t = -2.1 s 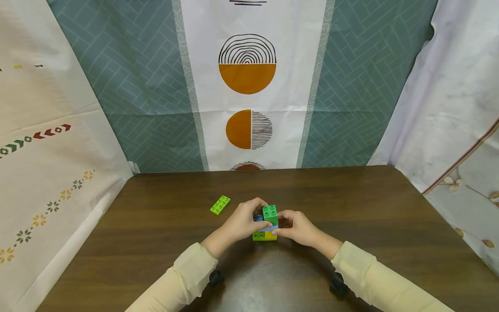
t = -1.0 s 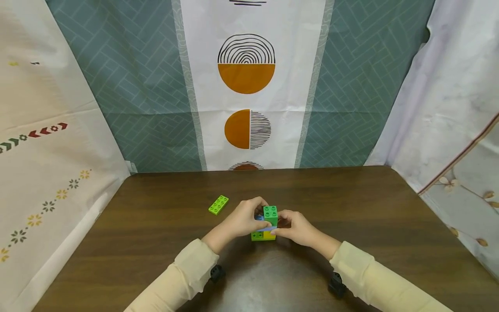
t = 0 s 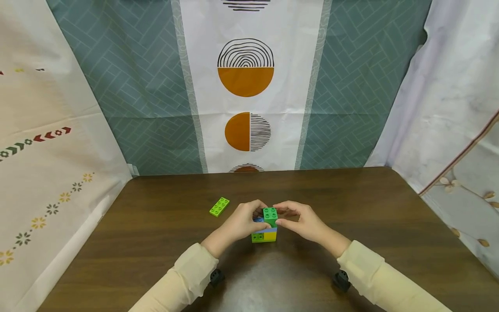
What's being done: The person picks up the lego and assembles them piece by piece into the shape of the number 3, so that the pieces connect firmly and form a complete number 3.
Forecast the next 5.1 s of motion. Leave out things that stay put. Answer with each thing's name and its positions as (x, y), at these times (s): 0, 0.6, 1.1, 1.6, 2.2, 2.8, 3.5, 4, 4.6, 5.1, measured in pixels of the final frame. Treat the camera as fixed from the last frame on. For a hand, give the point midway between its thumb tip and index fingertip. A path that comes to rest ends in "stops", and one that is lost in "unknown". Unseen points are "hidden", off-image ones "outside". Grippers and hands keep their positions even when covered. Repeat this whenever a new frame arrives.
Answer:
lime green flat lego plate: (219, 206) (219, 206) (219, 206) (219, 206) (219, 206) (220, 204) (217, 204) (220, 198) (237, 196) (253, 203)
left hand: (267, 220) (267, 220) (268, 219) (242, 195) (212, 201) (217, 209) (212, 208) (216, 201) (233, 199) (247, 204)

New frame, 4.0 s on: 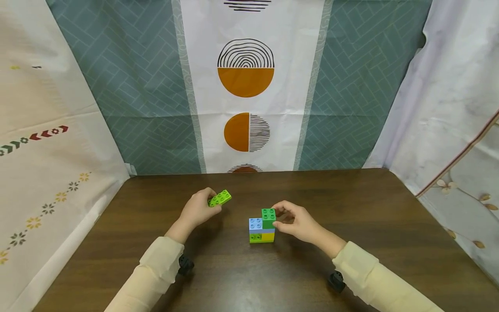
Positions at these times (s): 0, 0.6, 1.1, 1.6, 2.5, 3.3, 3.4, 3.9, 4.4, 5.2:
lime green flat lego plate: (221, 198) (239, 197) (255, 204) (269, 211) stops
left hand: (215, 202) (232, 200) (246, 205) (258, 214) (259, 216) (260, 216) (259, 217) (260, 216) (265, 215) (265, 214)

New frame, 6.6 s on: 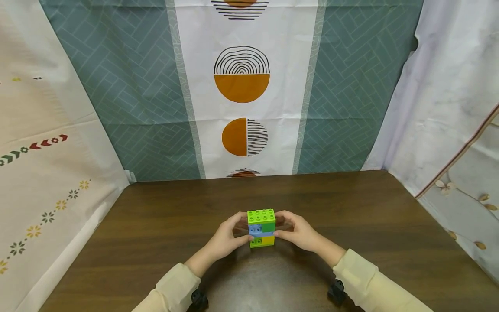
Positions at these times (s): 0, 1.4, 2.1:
lime green flat lego plate: (261, 216) (259, 204) (259, 205)

